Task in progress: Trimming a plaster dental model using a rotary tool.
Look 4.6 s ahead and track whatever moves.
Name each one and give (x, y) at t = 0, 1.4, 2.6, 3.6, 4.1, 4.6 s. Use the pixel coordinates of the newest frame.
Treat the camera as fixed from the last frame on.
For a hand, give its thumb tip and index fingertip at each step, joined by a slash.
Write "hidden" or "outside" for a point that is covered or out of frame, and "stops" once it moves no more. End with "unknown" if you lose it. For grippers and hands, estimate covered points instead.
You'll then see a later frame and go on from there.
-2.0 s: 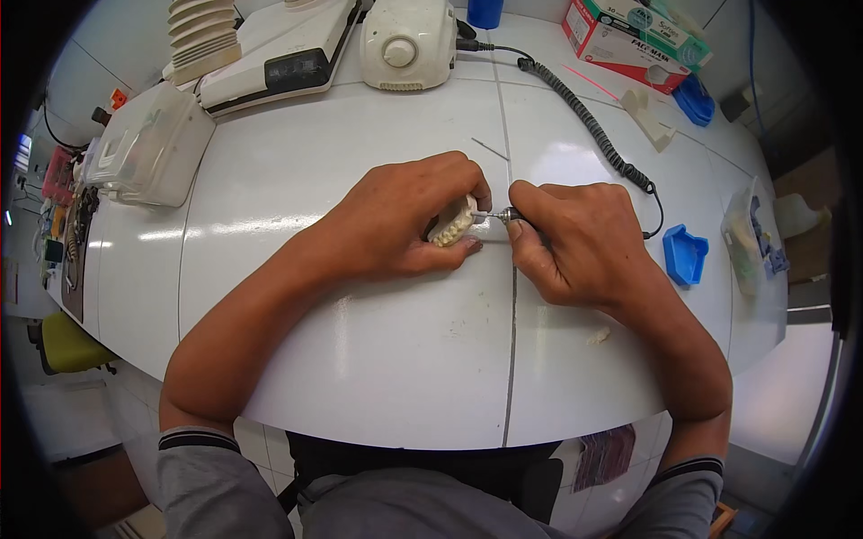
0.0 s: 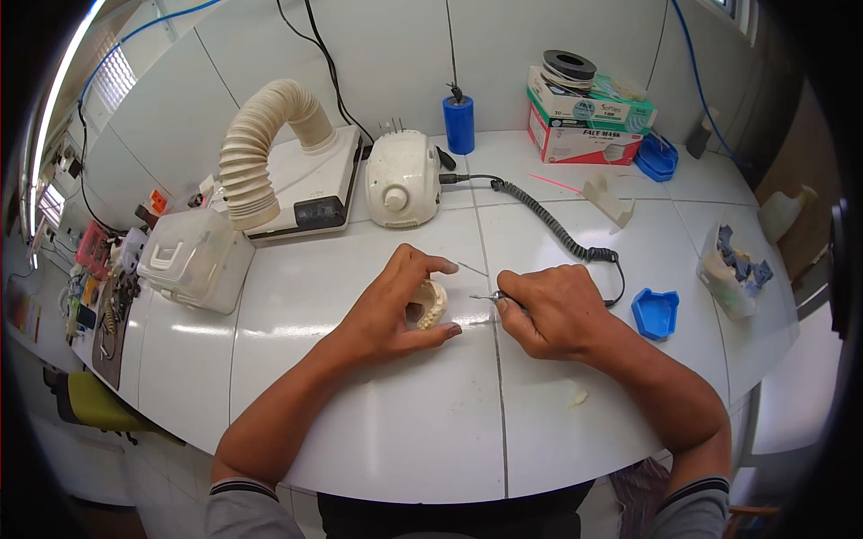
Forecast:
cream plaster dental model: (429, 305) (440, 316) (444, 329) stops
rotary handpiece with coiled cord: (504, 298) (496, 305) (489, 319) stops
left hand: (455, 332)/(447, 285) (456, 334)/(449, 293) (457, 339)/(451, 306) stops
right hand: (503, 306)/(516, 303) (496, 315)/(513, 310) (491, 326)/(511, 323) stops

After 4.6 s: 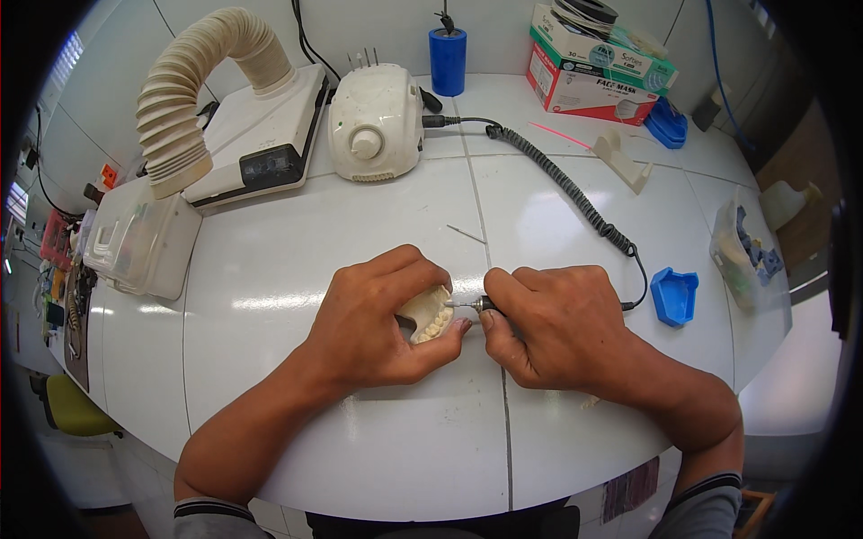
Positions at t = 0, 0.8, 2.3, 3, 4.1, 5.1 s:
cream plaster dental model: (430, 315) (430, 315) (429, 315) (428, 314) (429, 314) (446, 308)
rotary handpiece with coiled cord: (488, 305) (488, 305) (489, 303) (488, 304) (487, 303) (504, 294)

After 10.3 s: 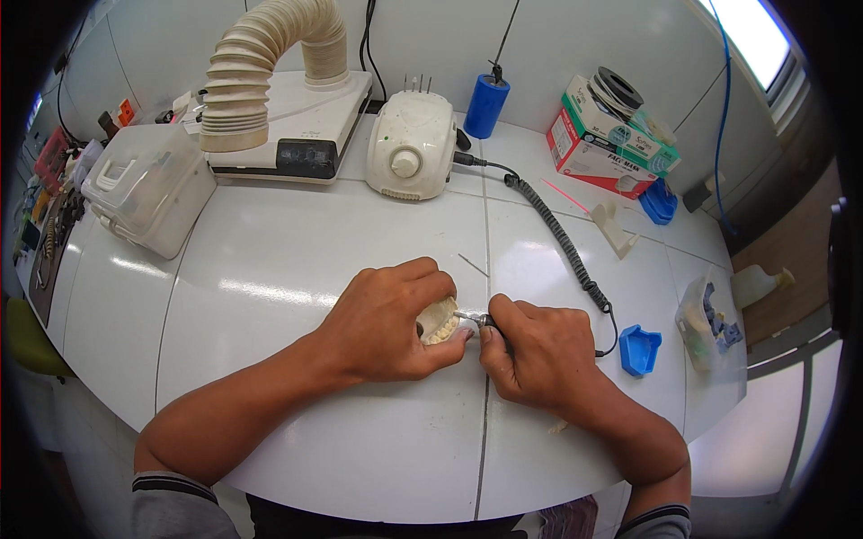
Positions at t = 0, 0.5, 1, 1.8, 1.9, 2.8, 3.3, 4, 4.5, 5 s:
cream plaster dental model: (437, 321) (437, 321) (436, 321) (437, 320) (437, 320) (434, 305) (431, 296) (431, 296) (426, 295) (431, 302)
rotary handpiece with coiled cord: (491, 321) (491, 318) (491, 319) (495, 317) (494, 317) (491, 321) (502, 298) (498, 293) (503, 285) (500, 284)
right hand: (486, 335)/(505, 330) (487, 332)/(505, 328) (486, 332)/(504, 328) (490, 329)/(508, 327) (488, 330)/(506, 328) (488, 333)/(506, 329) (500, 307)/(516, 314) (495, 304)/(510, 312) (503, 295)/(514, 305) (502, 297)/(511, 305)

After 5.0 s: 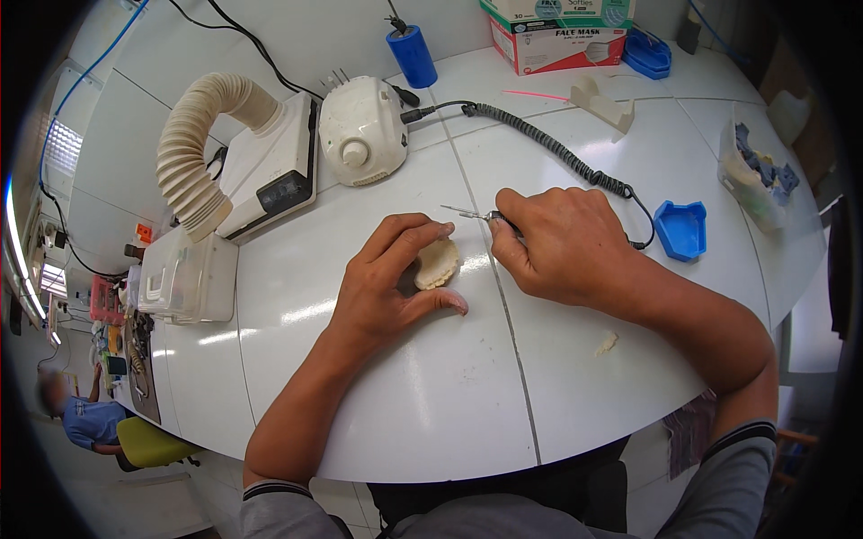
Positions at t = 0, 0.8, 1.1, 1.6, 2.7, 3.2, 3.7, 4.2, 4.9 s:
cream plaster dental model: (436, 263) (435, 280) (439, 282) (444, 282) stops
rotary handpiece with coiled cord: (499, 217) (493, 261) stops
left hand: (470, 318)/(447, 228) (479, 329)/(443, 252) (481, 332)/(450, 258) (485, 336)/(452, 262) stops
right hand: (502, 230)/(522, 232) (496, 271)/(518, 262) stops

